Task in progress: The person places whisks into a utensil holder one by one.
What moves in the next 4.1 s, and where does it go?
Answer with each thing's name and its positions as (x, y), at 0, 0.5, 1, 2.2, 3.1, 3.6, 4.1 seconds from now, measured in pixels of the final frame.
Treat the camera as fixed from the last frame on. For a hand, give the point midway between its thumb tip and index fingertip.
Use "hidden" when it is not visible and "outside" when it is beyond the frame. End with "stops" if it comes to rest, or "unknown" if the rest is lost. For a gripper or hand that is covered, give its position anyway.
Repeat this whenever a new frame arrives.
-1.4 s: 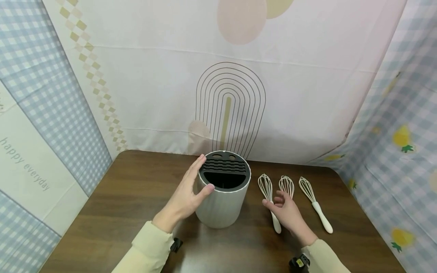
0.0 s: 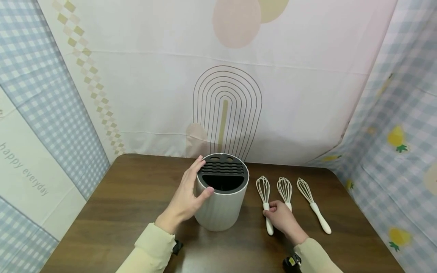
white whisk: (266, 206) (267, 205) (266, 205) (276, 182) (277, 162) (274, 158) (265, 159)
right hand: (269, 208) (269, 208) (269, 208) (276, 183) (274, 166) (271, 161) (263, 160)

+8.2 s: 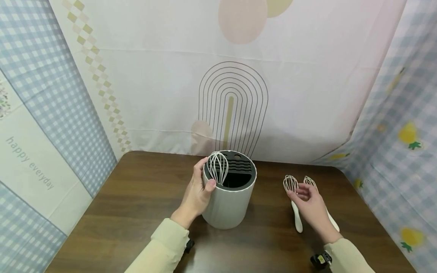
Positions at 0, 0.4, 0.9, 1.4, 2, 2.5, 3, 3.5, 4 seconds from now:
white whisk: (294, 204) (294, 204) (296, 203) (294, 202) (293, 203) (293, 192) (293, 184) (291, 172) (288, 168)
right hand: (295, 187) (297, 192) (295, 196) (295, 200) (295, 202) (294, 189) (292, 181) (289, 171) (286, 167)

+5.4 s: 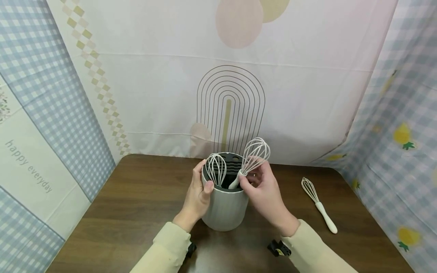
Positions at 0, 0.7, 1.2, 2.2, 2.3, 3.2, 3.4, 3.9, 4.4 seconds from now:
white whisk: (245, 169) (237, 169) (233, 169) (232, 174) stops
right hand: (245, 167) (240, 164) (236, 166) (258, 172) (264, 174) (310, 188) (315, 191) (320, 197) (320, 201)

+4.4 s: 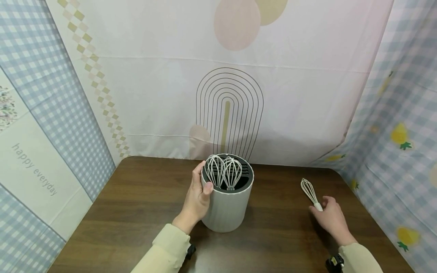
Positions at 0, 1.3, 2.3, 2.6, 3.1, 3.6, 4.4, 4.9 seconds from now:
white whisk: (318, 206) (307, 194) (289, 171) (283, 163) (271, 155) (268, 153) (253, 167) (247, 170)
right hand: (319, 202) (311, 195) (288, 173) (281, 167) (269, 158) (266, 155) (253, 163) (249, 166)

